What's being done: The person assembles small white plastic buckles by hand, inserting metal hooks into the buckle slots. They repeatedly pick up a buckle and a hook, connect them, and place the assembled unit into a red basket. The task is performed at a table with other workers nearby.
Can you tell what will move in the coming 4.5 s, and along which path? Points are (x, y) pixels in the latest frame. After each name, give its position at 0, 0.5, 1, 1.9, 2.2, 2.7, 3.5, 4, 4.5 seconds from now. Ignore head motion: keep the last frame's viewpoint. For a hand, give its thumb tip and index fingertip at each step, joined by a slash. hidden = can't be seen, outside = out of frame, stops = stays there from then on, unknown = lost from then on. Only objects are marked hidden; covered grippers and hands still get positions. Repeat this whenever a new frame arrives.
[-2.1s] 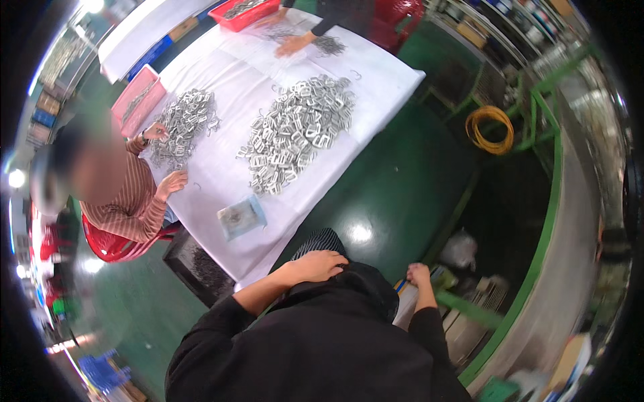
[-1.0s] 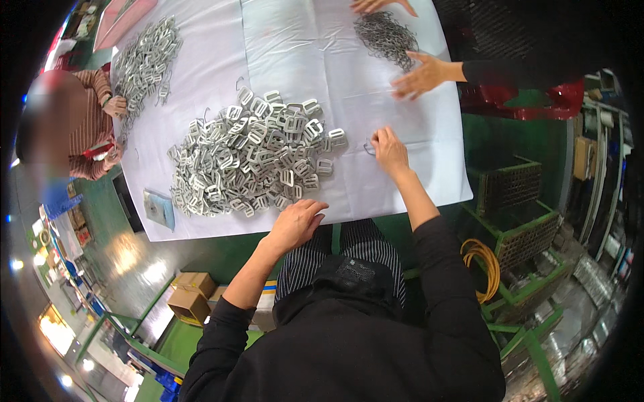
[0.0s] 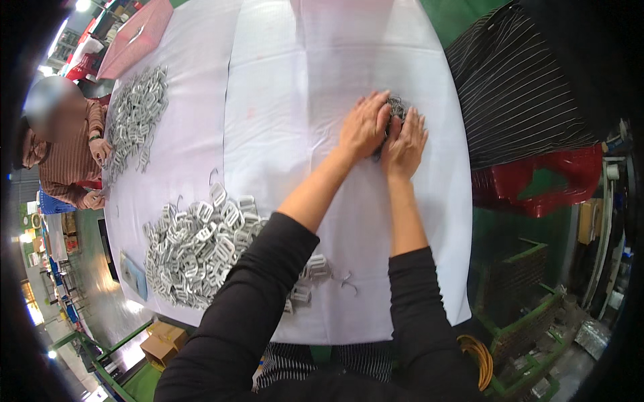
bunch of dark metal hooks: (391, 119) (377, 131) (338, 127) (71, 266) (94, 262) hidden hidden hidden hidden
small cluster of metal hooks: hidden hidden hidden hidden hidden hidden (380, 155) (374, 148) (334, 161)
left hand: (384, 105)/(380, 89) (365, 107)/(383, 101) (337, 82)/(363, 66) (78, 250)/(80, 239) (102, 254)/(105, 246) (101, 252)/(103, 248) (283, 234)/(294, 230) (332, 161)/(344, 162) (323, 143)/(346, 143)
right hand: (394, 118)/(413, 110) (397, 122)/(392, 109) (390, 99)/(378, 79) (83, 243)/(83, 238) (104, 245)/(106, 243) (95, 251)/(99, 248) (383, 177)/(391, 151) (372, 152)/(374, 147) (400, 109)/(398, 89)

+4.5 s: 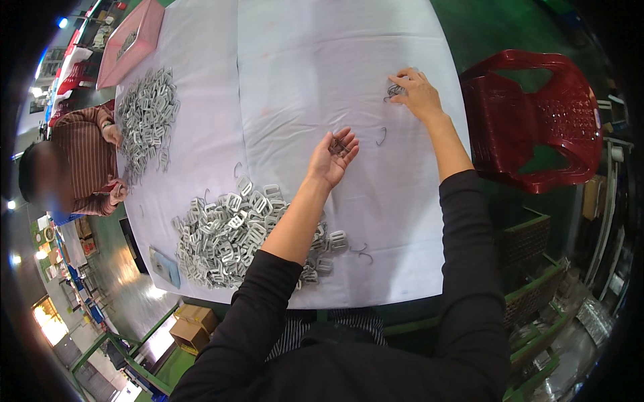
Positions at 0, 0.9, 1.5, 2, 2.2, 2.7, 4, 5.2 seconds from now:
small cluster of metal hooks: (337, 147) (344, 153) (252, 179) (136, 250) (134, 254) hidden hidden hidden
large pile of white buckles: (241, 239) (241, 239) (241, 239) (241, 239) (241, 239) (241, 239) (242, 234) (272, 194)
left hand: (326, 132)/(347, 130) (332, 134)/(348, 133) (237, 168)/(243, 160) (128, 251)/(127, 243) (127, 257)/(127, 248) (133, 253)/(135, 248) (208, 275)/(182, 246) (236, 237)/(208, 194)
right hand: (394, 96)/(391, 78) (358, 145)/(351, 133) (300, 159)/(302, 157) (132, 245)/(135, 247) (133, 250)/(136, 247) (139, 210)/(131, 198) (232, 281)/(242, 279) (259, 233)/(270, 227)

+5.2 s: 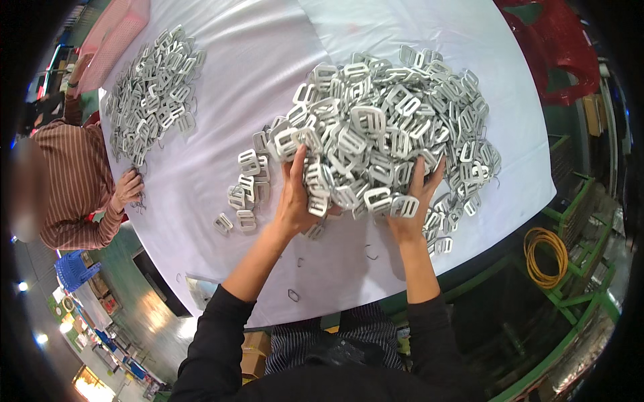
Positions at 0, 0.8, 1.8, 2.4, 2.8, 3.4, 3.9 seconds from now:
large pile of white buckles: (377, 136) (379, 108) stops
light blue plastic-wrapped pad: (204, 292) (204, 292) (204, 292) (220, 292) (279, 301) (317, 291) (317, 291)
left hand: (341, 208)/(297, 146) (208, 217)/(189, 207) (369, 220)/(342, 192) (196, 279)/(184, 279) (256, 290)/(251, 286) (277, 204)/(265, 194) (230, 191)/(234, 192)
right hand: (382, 186)/(424, 157) (350, 225)/(338, 208) (436, 198)/(459, 195) (349, 213)/(379, 195) (293, 220)/(284, 215) (314, 184)/(316, 169) (272, 196)/(265, 180)

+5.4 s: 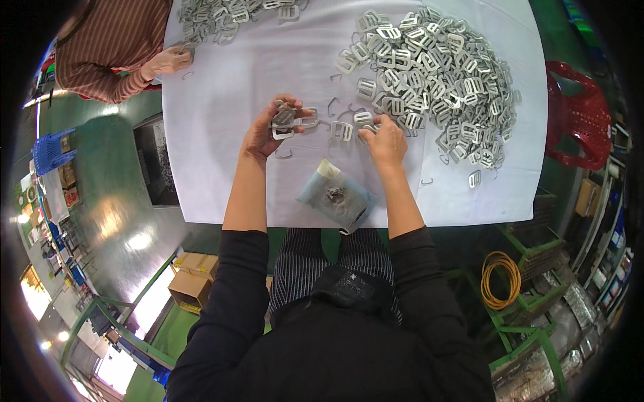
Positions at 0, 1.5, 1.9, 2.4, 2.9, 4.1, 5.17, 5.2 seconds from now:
handful of white buckles: (289, 120) (327, 121) (292, 126) (301, 122) outside hidden hidden hidden
handful of white buckles: (367, 125) (371, 97) (368, 116) (392, 139) (471, 7) hidden hidden hidden
left hand: (286, 100)/(293, 99) (332, 124)/(324, 119) (305, 118)/(306, 120) (300, 107)/(317, 93) outside (358, 24)/(357, 9) (373, 28)/(377, 20) (371, 29)/(374, 21)
right hand: (366, 128)/(380, 121) (371, 105)/(377, 86) (360, 119)/(368, 103) (395, 130)/(396, 119) outside (395, 35)/(388, 21) (382, 60)/(393, 60) (381, 61)/(392, 61)

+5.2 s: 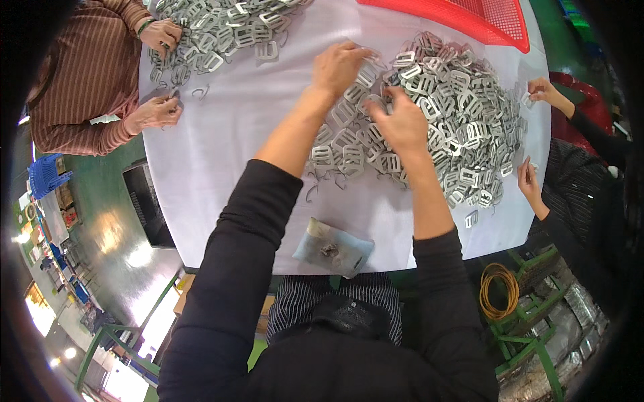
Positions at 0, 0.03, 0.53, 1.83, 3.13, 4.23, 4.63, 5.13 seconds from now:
handful of white buckles: hidden hidden (393, 76) (379, 93) (416, 53) hidden hidden hidden
handful of white buckles: (366, 72) (365, 74) (304, 101) (342, 110) hidden hidden hidden hidden
small stack of white buckles: hidden hidden hidden hidden hidden (307, 127) (278, 141) (304, 130)
left hand: (366, 63)/(370, 53) (363, 65)/(367, 55) (293, 88)/(292, 101) (354, 121)/(347, 104) (386, 38)/(403, 45) (301, 122)/(303, 119) (277, 138)/(283, 137) (321, 131)/(305, 133)
right hand: (377, 104)/(388, 102) (375, 106)/(387, 103) (384, 82)/(383, 67) (378, 113)/(378, 99) (414, 35)/(416, 50) (358, 125)/(366, 115) (360, 126)/(365, 128) (350, 132)/(358, 126)

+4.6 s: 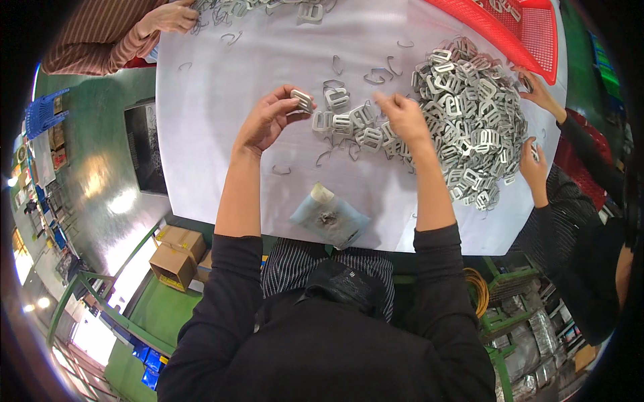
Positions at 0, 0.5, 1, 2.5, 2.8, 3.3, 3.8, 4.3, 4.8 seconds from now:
small stack of white buckles: (302, 102) (326, 97) (290, 117) (325, 124) (322, 119) (324, 119) (307, 132) (297, 158) (302, 147)
handful of white buckles: hidden hidden hidden (361, 131) (404, 106) hidden hidden hidden hidden
left hand: (302, 97)/(306, 98) (343, 101)/(326, 101) (287, 102)/(301, 104) (322, 119)/(317, 122) (324, 111)/(321, 114) (321, 109)/(324, 113) (300, 122)/(309, 122) (297, 146)/(306, 147) (302, 138)/(303, 139)
right hand: (383, 105)/(386, 109) (371, 109)/(379, 105) (362, 108)/(370, 104) (365, 128)/(366, 128) (414, 98)/(414, 97) outside (340, 133)/(334, 127) (312, 151)/(304, 145) (331, 151)/(330, 151)

